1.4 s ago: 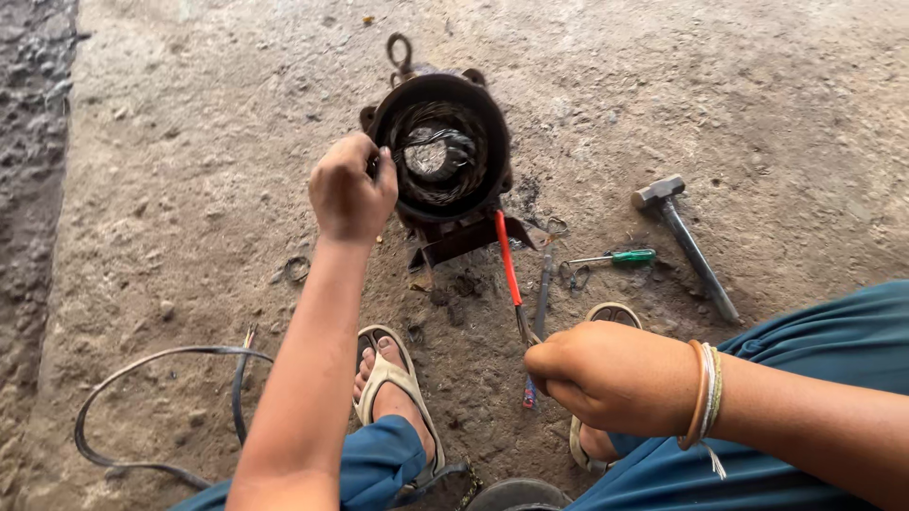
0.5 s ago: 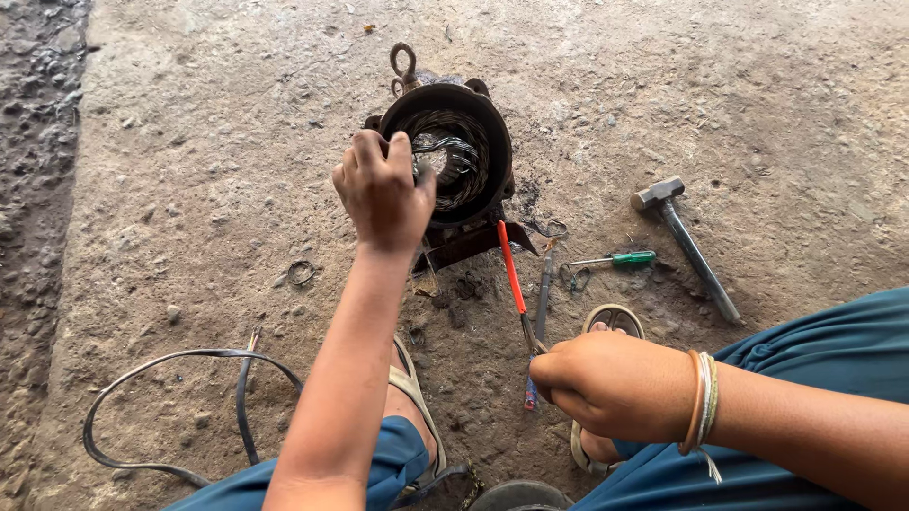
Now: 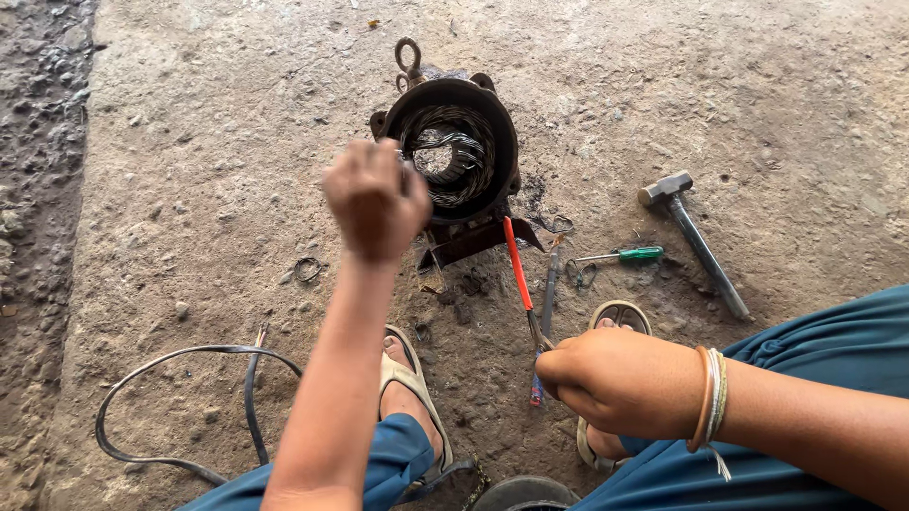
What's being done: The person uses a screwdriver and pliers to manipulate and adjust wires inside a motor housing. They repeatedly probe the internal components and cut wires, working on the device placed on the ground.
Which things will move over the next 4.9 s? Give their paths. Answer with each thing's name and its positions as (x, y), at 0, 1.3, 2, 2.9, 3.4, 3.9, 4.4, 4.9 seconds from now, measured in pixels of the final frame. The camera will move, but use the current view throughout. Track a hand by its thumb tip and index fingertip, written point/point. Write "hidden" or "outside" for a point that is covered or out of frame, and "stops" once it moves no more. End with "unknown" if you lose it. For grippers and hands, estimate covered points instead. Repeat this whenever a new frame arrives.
red-handled cutting pliers: (531, 319) (529, 323) (545, 292) (596, 335) (538, 368) (540, 375) (539, 362) (539, 362)
green-handled screwdriver: (623, 254) (623, 254) (623, 254) (623, 254) (623, 254) (623, 254) (618, 254) (627, 126)
dark motor housing with wire windings: (447, 156) (447, 156) (447, 156) (447, 156) (447, 156) (447, 156) (464, 149) (446, 146)
left hand: (408, 163)/(396, 153) (543, 184)/(515, 152) (450, 154)/(453, 154) (456, 122)/(458, 142) (443, 124)/(457, 137) (453, 129)/(461, 148) (451, 89)/(455, 100) (399, 61)/(394, 72)
right hand: (561, 396)/(564, 393) (556, 384)/(561, 382) (640, 316)/(632, 329) (650, 372)/(649, 370) (583, 395)/(555, 397) (616, 380)/(594, 367) (627, 258)/(629, 254) (673, 158)/(676, 146)

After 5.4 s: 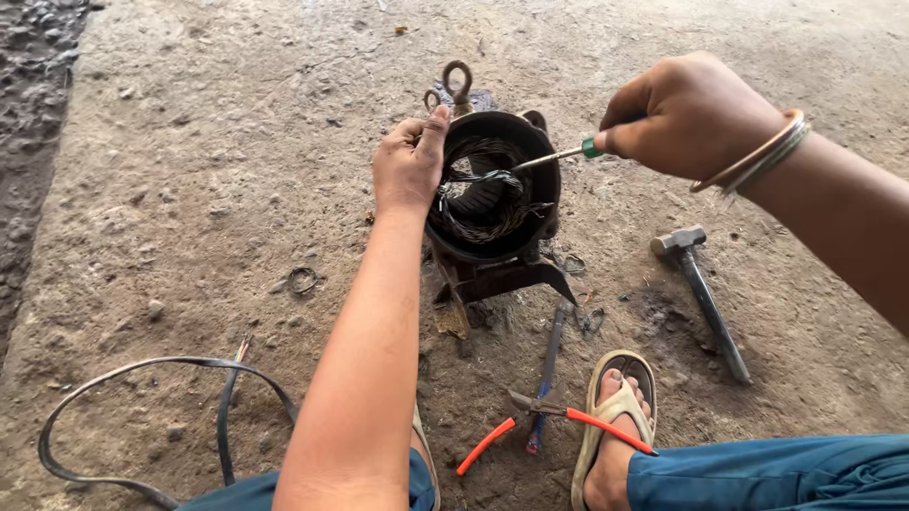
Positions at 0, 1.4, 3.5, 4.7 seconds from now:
green-handled screwdriver: (582, 150) (439, 200) (463, 137) hidden
left hand: (445, 111)/(439, 142) (453, 126)/(440, 146) (472, 95)/(468, 84) (426, 162)/(392, 118)
right hand: (600, 144)/(606, 141) (503, 218)/(516, 209) (529, 140)/(521, 130) (424, 212)/(446, 211)

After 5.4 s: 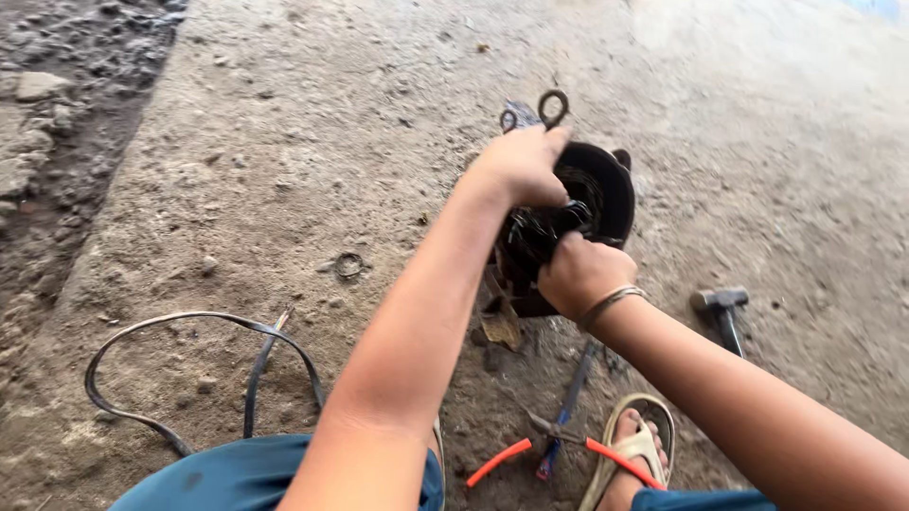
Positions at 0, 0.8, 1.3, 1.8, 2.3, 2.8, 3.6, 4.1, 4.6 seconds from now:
red-handled cutting pliers: (557, 439) (557, 439) (577, 432) (676, 435) (620, 301) (606, 289) (588, 272) (592, 265) (594, 267)
green-handled screwdriver: hidden (721, 392) (705, 329) stops
dark motor housing with wire windings: (562, 213) (581, 197) (580, 198) (573, 189) stops
left hand: (558, 201)/(563, 135) (560, 170)/(547, 138) (589, 183)/(574, 160) (607, 307)/(576, 285) (598, 277)/(613, 305) (589, 284)/(594, 299) (619, 256)/(623, 276) (616, 267)/(595, 282) (607, 277)/(589, 282)
right hand: (551, 263)/(570, 271) (734, 422)/(746, 411) (609, 442)/(615, 441) (702, 450)/(700, 443) (616, 307)/(597, 301) (617, 310)/(600, 301) (595, 333)/(603, 307) (605, 339)/(575, 334) (593, 343)/(584, 337)

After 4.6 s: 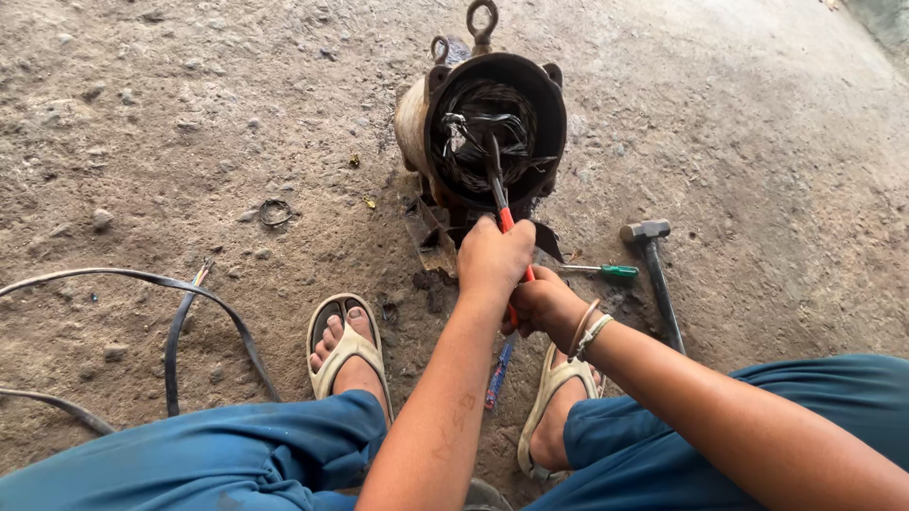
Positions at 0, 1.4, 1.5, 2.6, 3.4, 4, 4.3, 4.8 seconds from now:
red-handled cutting pliers: (504, 214) (507, 235) (505, 237) (700, 198) (740, 214) (682, 235) (602, 260) (518, 222)
left hand: (520, 231)/(504, 239) (502, 243)/(511, 259) (508, 248)/(516, 266) (448, 168)/(453, 159) (511, 184)/(499, 160) (570, 159)/(545, 146) (516, 142)/(511, 156) (506, 221)/(498, 250)
right hand: (508, 299)/(499, 294) (524, 295)/(510, 296) (525, 298)/(511, 297) (703, 329)/(725, 351) (741, 357)/(748, 370) (665, 345)/(626, 328) (614, 360)/(595, 350) (531, 299)/(515, 291)

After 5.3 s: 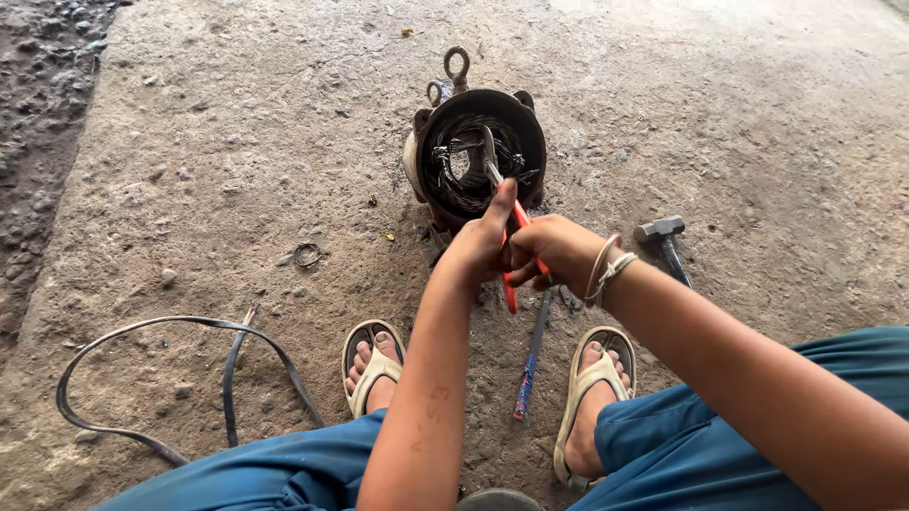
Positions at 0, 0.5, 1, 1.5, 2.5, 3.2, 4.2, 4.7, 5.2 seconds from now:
red-handled cutting pliers: (507, 210) (515, 199) (512, 205) (511, 204) (491, 221) (487, 221) (487, 225) (501, 223) (692, 171)
left hand: (510, 185)/(523, 240) (537, 187)/(541, 218) (547, 215)/(542, 234) (537, 230)/(528, 238) (542, 250)/(523, 264) (523, 280)/(504, 263) (511, 278)/(495, 272) (478, 179)/(461, 173) (473, 147)/(473, 146)
right hand: (517, 254)/(511, 258) (528, 249)/(520, 266) (521, 275)/(512, 264) (510, 268)/(505, 265) (482, 287)/(484, 284) (487, 277)/(483, 273) (483, 280)/(486, 269) (517, 284)/(503, 267) (705, 233)/(688, 214)

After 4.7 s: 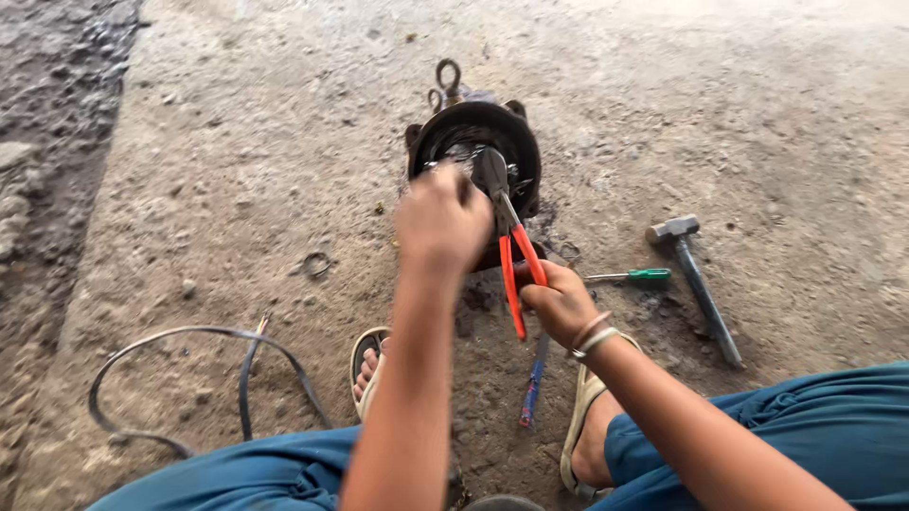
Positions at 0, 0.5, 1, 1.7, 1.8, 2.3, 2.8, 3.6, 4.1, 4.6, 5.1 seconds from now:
red-handled cutting pliers: (508, 231) (694, 177) (733, 66) (807, 71) (805, 70) (796, 73) (785, 98) (776, 96) (827, 86) (780, 40) (731, 82)
left hand: (478, 191)/(462, 186) (478, 157)/(479, 156) (469, 152)/(465, 159) (446, 155)/(439, 128) (462, 163)/(431, 133) (521, 162)/(507, 159) (523, 162)/(502, 153) (563, 184)/(518, 150) (557, 201)/(531, 147) (692, 88)/(686, 140) (597, 99)/(561, 141)
right hand: (526, 292)/(512, 275) (709, 240)/(693, 220) (761, 141)/(750, 121) (822, 125)/(826, 97) (817, 133)/(819, 103) (821, 148)/(815, 118) (818, 182)/(812, 152) (810, 198)/(807, 170) (822, 182)/(827, 144) (726, 173)/(738, 123) (789, 251)/(795, 242)

